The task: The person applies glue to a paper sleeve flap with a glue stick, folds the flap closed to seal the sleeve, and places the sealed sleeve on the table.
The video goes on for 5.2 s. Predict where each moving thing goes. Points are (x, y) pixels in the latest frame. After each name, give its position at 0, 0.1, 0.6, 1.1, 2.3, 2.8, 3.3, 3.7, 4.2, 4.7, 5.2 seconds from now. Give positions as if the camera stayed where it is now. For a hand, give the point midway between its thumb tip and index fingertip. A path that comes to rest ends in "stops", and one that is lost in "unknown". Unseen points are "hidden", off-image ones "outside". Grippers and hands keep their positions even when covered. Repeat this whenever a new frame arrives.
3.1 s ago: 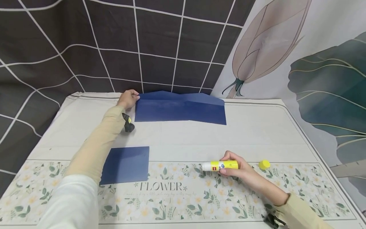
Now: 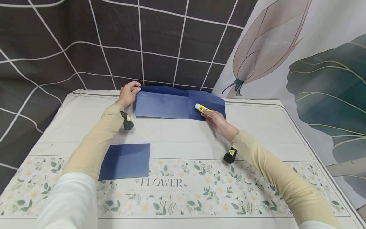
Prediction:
yellow glue stick: (204, 110) (204, 110) (202, 112) (208, 108) (224, 129) (231, 142) (232, 147) (233, 148) (233, 150) (234, 152) (228, 161)
blue paper envelope: (162, 103) (162, 102) (159, 100) (161, 101) (184, 148) (188, 169) (191, 176) stops
left hand: (141, 87) (140, 86) (135, 84) (136, 84) (156, 125) (161, 145) (163, 153) (162, 152) (164, 156) (177, 175) (185, 206)
right hand: (207, 110) (207, 110) (206, 112) (210, 108) (226, 129) (232, 143) (233, 148) (234, 149) (234, 150) (236, 152) (229, 163)

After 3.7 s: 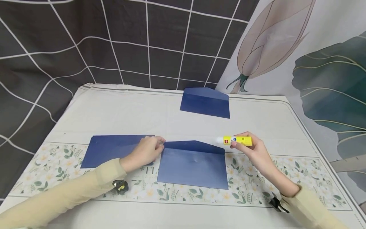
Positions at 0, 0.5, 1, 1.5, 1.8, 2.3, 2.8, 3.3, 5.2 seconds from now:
yellow glue stick: (235, 141) (235, 143) (236, 144) (230, 153) (230, 153) (229, 152) (229, 148) (219, 147) (172, 142)
left hand: (167, 144) (168, 147) (181, 165) (187, 194) unknown
right hand: (236, 141) (237, 143) (238, 145) (231, 155) (231, 154) (229, 155) (229, 151) (218, 150) (171, 147)

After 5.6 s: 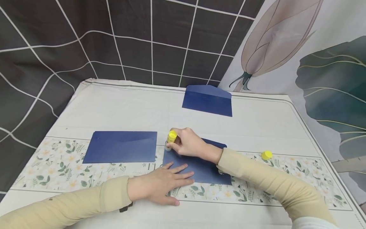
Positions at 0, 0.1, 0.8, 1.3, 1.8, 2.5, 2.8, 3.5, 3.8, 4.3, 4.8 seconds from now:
yellow glue stick: (171, 139) (171, 140) (184, 145) (197, 147) (209, 148) (230, 150) (234, 151) (223, 145) (217, 144) (207, 143) (193, 142)
right hand: (170, 144) (170, 144) (183, 150) (196, 151) (207, 153) (229, 155) (233, 155) (222, 149) (216, 149) (205, 147) (192, 146)

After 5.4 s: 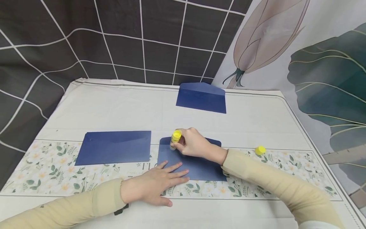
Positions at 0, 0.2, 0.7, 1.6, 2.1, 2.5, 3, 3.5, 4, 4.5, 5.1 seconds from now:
yellow glue stick: (175, 139) (172, 139) (167, 139) (172, 133) (202, 119) (206, 123) (205, 126) (202, 133) (199, 138) (198, 142) (197, 143)
right hand: (175, 144) (171, 144) (166, 143) (170, 138) (202, 120) (205, 123) (205, 127) (202, 134) (199, 139) (198, 141) (198, 143)

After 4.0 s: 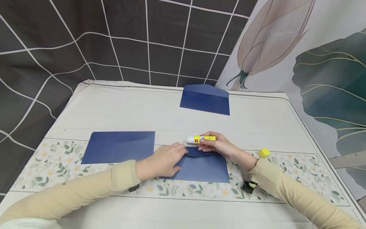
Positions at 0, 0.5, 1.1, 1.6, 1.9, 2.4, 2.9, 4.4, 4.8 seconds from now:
yellow glue stick: (202, 139) (201, 143) (200, 144) (202, 143) (203, 143) (208, 143) (208, 143) stops
left hand: (187, 162) (196, 167) (198, 170) (192, 169) (188, 168) (177, 165) (171, 164) (208, 171) (196, 169)
right hand: (202, 140) (201, 142) (201, 144) (202, 145) (203, 145) (209, 146) (208, 145) (210, 143) (212, 144)

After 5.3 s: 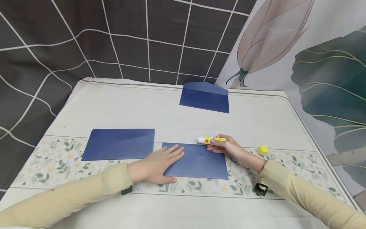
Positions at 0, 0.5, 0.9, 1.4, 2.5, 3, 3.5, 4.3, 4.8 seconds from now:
yellow glue stick: (212, 141) (211, 140) (211, 140) (212, 140) (211, 144) (214, 140) (219, 135) (223, 137) (224, 139)
blue paper envelope: (194, 161) (194, 161) (194, 161) (194, 161) (193, 161) (193, 160) (193, 160) (171, 148) (137, 144)
left hand: (183, 168) (186, 165) (207, 170) (207, 172) (184, 156) (183, 155) (183, 155) (163, 141) (131, 137)
right hand: (213, 142) (212, 142) (213, 142) (213, 142) (212, 145) (215, 141) (220, 138) (225, 139) (225, 141)

